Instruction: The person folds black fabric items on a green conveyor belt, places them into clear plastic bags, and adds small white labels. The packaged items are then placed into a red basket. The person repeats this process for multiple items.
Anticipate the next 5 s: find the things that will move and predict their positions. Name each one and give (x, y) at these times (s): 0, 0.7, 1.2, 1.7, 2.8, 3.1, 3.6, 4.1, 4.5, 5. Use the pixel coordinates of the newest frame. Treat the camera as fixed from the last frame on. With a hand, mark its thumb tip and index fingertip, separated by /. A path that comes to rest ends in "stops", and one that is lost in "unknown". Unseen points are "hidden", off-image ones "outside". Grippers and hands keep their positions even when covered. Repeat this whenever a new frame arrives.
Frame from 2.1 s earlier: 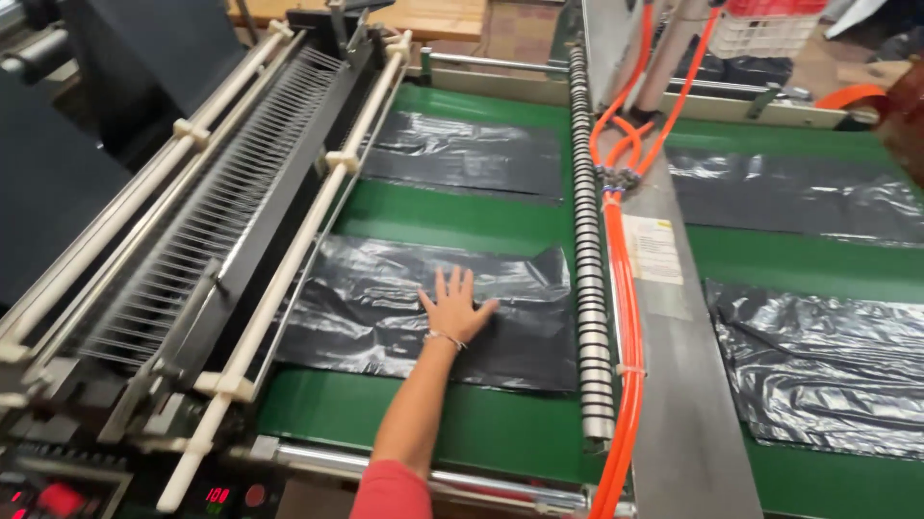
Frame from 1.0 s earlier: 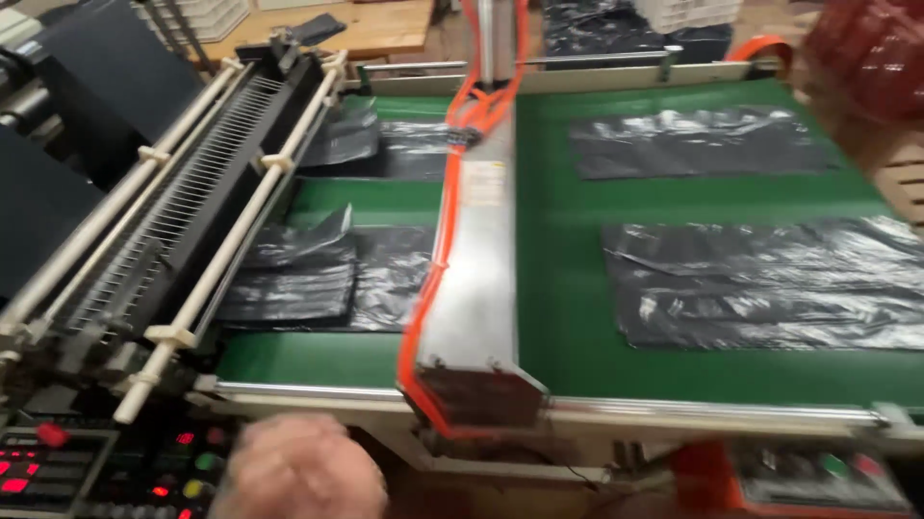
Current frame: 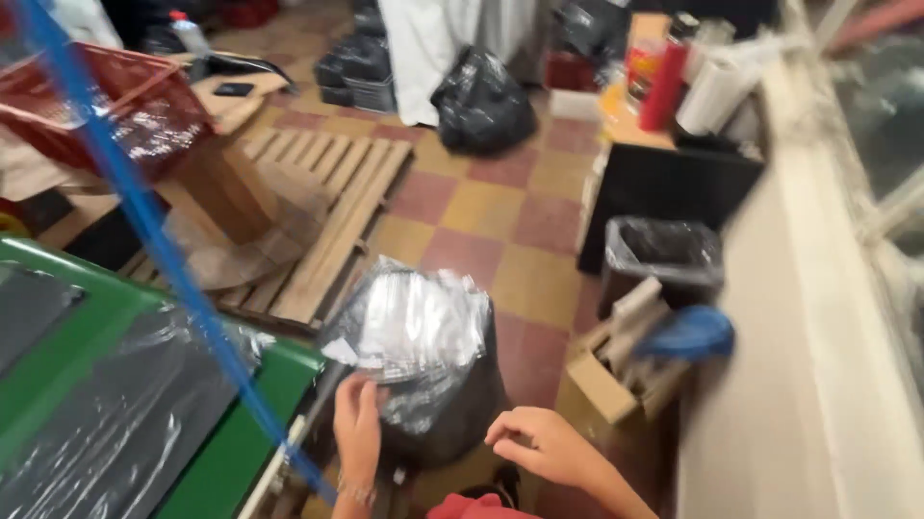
stack of black plastic bags: (108, 425) (108, 425) (108, 425) (108, 425) (76, 495) (85, 499) (67, 499) (60, 499) (44, 462) (90, 406)

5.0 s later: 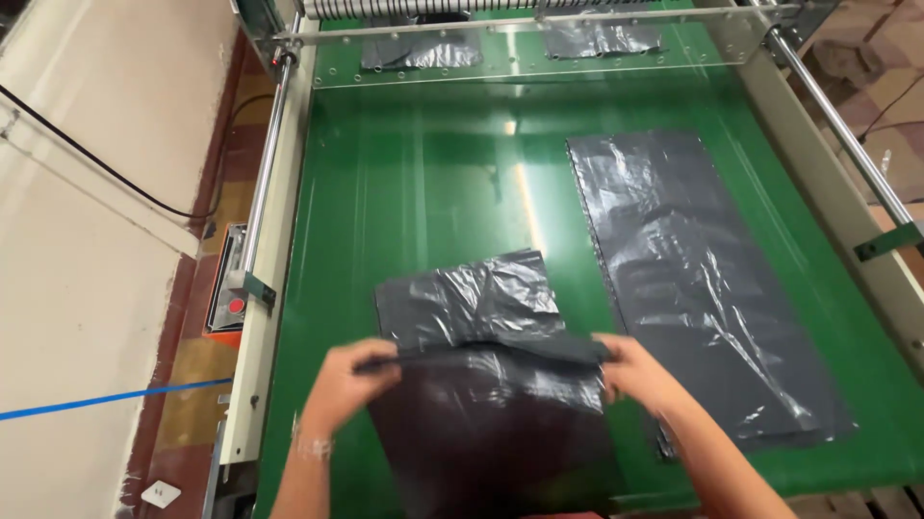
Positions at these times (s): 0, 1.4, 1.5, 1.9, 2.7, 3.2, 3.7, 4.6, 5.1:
stack of black plastic bags: (484, 389) (481, 358) (480, 360) (490, 395) (493, 410) (493, 431) (497, 442) (503, 438) (519, 443)
left hand: (401, 369)/(399, 353) (459, 335)/(471, 333) (419, 325)/(458, 325) (355, 367)/(405, 364) (403, 429)/(408, 413) (399, 474)/(410, 470) (499, 433)/(494, 389) outside (466, 397)/(469, 435)
right hand: (601, 381)/(577, 360) (518, 282)/(518, 268) (521, 293)/(524, 283) (565, 387)/(561, 378) (581, 415)/(578, 392) (596, 467)/(587, 458) (471, 431)/(482, 384) outside/(456, 460) (542, 489)/(529, 487)

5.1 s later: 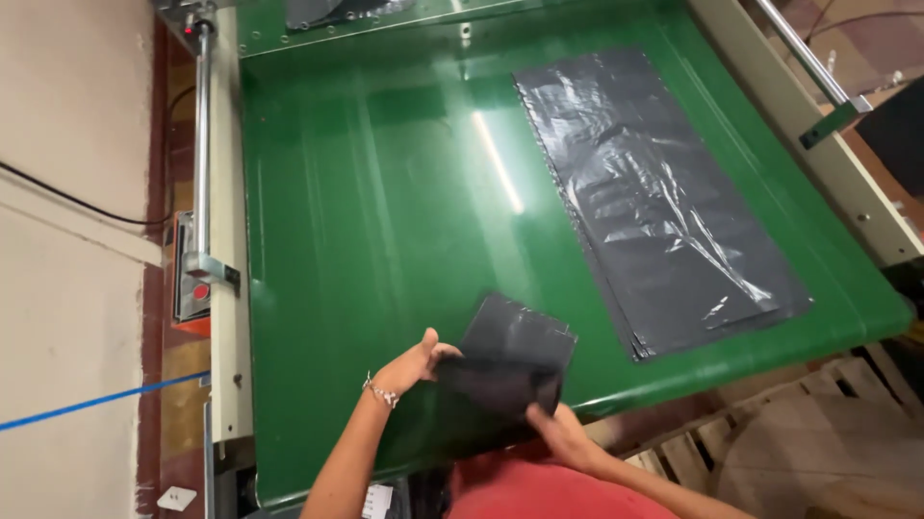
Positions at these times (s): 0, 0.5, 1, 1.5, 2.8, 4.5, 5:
stack of black plastic bags: (502, 368) (464, 347) stops
stack of black plastic bags: (653, 202) (653, 202) (642, 201) (651, 201) (624, 254) hidden (633, 247)
left hand: (444, 333)/(453, 368) (435, 347)/(412, 327) (729, 309)/(715, 260) (704, 364)/(692, 300) (548, 208)/(536, 207) (257, 291)/(212, 284) (357, 246)/(345, 243)
right hand: (528, 404)/(517, 406) (686, 313)/(677, 304) (731, 278)/(769, 268) (763, 263)/(774, 235) (682, 180)/(682, 176) unknown

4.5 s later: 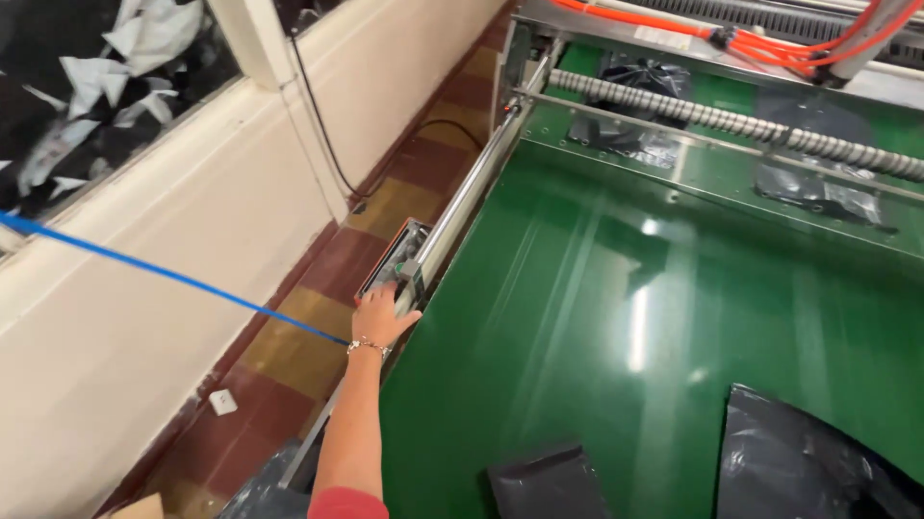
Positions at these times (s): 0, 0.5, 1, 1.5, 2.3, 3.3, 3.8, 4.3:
stack of black plastic bags: hidden outside outside outside outside outside (551, 469) (521, 493)
left hand: (418, 315)/(394, 286) (534, 350)/(525, 339) (704, 453)/(766, 509) outside outside outside outside outside

